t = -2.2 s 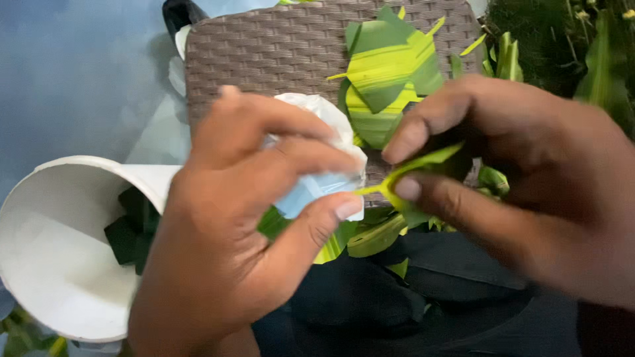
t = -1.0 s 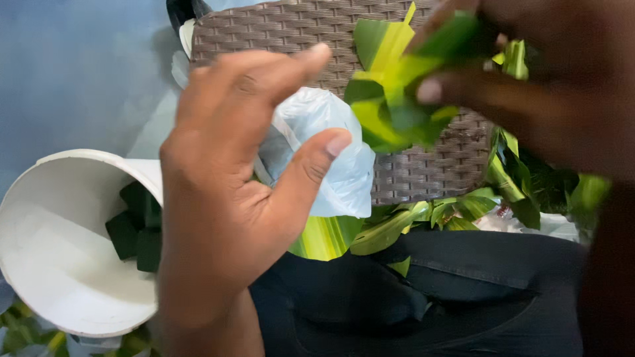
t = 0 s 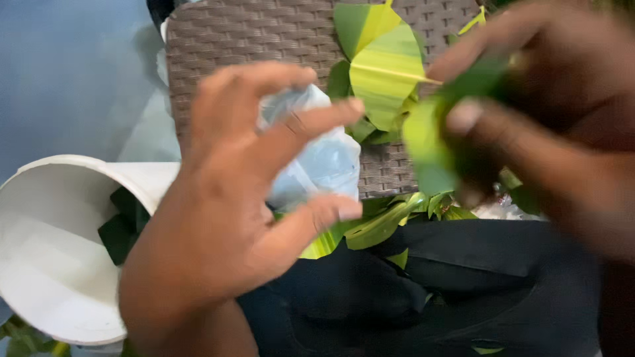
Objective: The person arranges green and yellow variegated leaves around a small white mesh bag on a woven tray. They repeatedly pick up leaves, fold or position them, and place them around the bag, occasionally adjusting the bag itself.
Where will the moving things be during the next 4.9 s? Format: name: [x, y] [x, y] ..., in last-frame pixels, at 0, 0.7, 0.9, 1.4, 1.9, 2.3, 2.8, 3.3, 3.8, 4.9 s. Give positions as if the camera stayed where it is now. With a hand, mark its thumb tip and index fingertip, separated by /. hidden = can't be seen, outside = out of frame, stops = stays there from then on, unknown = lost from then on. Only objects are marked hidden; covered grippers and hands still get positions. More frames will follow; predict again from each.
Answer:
white plastic-wrapped block: [313, 154] [321, 155] [319, 157] [321, 154] [313, 146] [312, 140] [311, 149] [299, 162] [299, 162] [317, 142]
oval variegated leaf with pale stem: [387, 74] [387, 74] [387, 74] [387, 74] [387, 74] [387, 74] [392, 80] [477, 73] [450, 227] [390, 177]
trimmed green leaf with yellow stripe: [395, 147] [412, 178] [411, 174] [395, 170] [379, 176] [352, 221] [340, 230] [332, 229] stops
rounded green and yellow striped leaf: [322, 241] [322, 241] [322, 241] [322, 241] [322, 241] [183, 156] [189, 135] [190, 147] stops
left hand: [348, 194]/[349, 119] [334, 205]/[359, 144] [335, 207]/[358, 144] [331, 205]/[361, 141] [346, 203]/[338, 87] [336, 195]/[342, 95] [329, 188]/[334, 107] [366, 164]/[338, 61] [399, 223]/[423, 169] [324, 131]/[332, 81]

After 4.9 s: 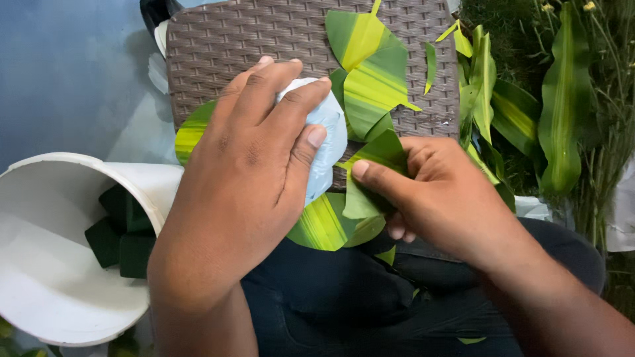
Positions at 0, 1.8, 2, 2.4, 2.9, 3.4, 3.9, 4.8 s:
white plastic-wrapped block: [310, 139] [329, 142] [329, 151] [331, 144] [320, 136] [327, 138] [339, 137] [339, 139]
oval variegated leaf with pale stem: [375, 174] [373, 170] [371, 167] [360, 144] [346, 197] [324, 211] [334, 206] [318, 205]
trimmed green leaf with yellow stripe: [321, 222] [321, 222] [321, 222] [336, 229] [298, 234] [228, 94] [232, 105] [226, 107]
broad variegated leaf with yellow stem: [376, 87] [376, 87] [376, 87] [376, 87] [376, 87] [381, 76] [454, 89] [412, 174]
rounded green and yellow striped leaf: [195, 134] hidden hidden hidden [259, 71] [292, 59] stops
left hand: [315, 128]/[323, 85] [343, 163]/[341, 102] [345, 170]/[343, 108] [357, 169]/[340, 69] [319, 179]/[325, 80] [326, 185]/[336, 103] [343, 159]/[350, 99] [333, 188]/[338, 92]
right hand: [354, 166]/[364, 187] [373, 164]/[371, 196] [381, 169]/[374, 199] [360, 162]/[378, 188] [403, 117]/[414, 85] [384, 115]/[372, 30] [445, 99]/[486, 97] [411, 175]/[415, 149]

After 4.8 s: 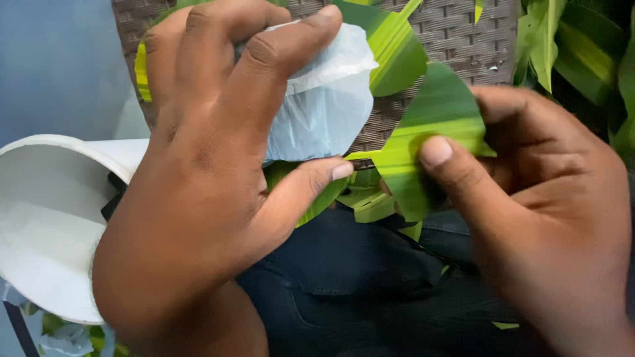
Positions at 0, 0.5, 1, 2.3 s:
white plastic-wrapped block: [317, 97] [310, 92] [305, 89] [310, 93]
broad variegated leaf with yellow stem: [429, 141] [398, 160] [383, 142] [368, 127]
left hand: [319, 165]/[305, 24] [328, 170]/[324, 20] [313, 168]/[324, 22] [295, 178]/[325, 25]
right hand: [425, 143]/[434, 105] [386, 157]/[412, 192] [354, 120]/[376, 168] [340, 118]/[358, 157]

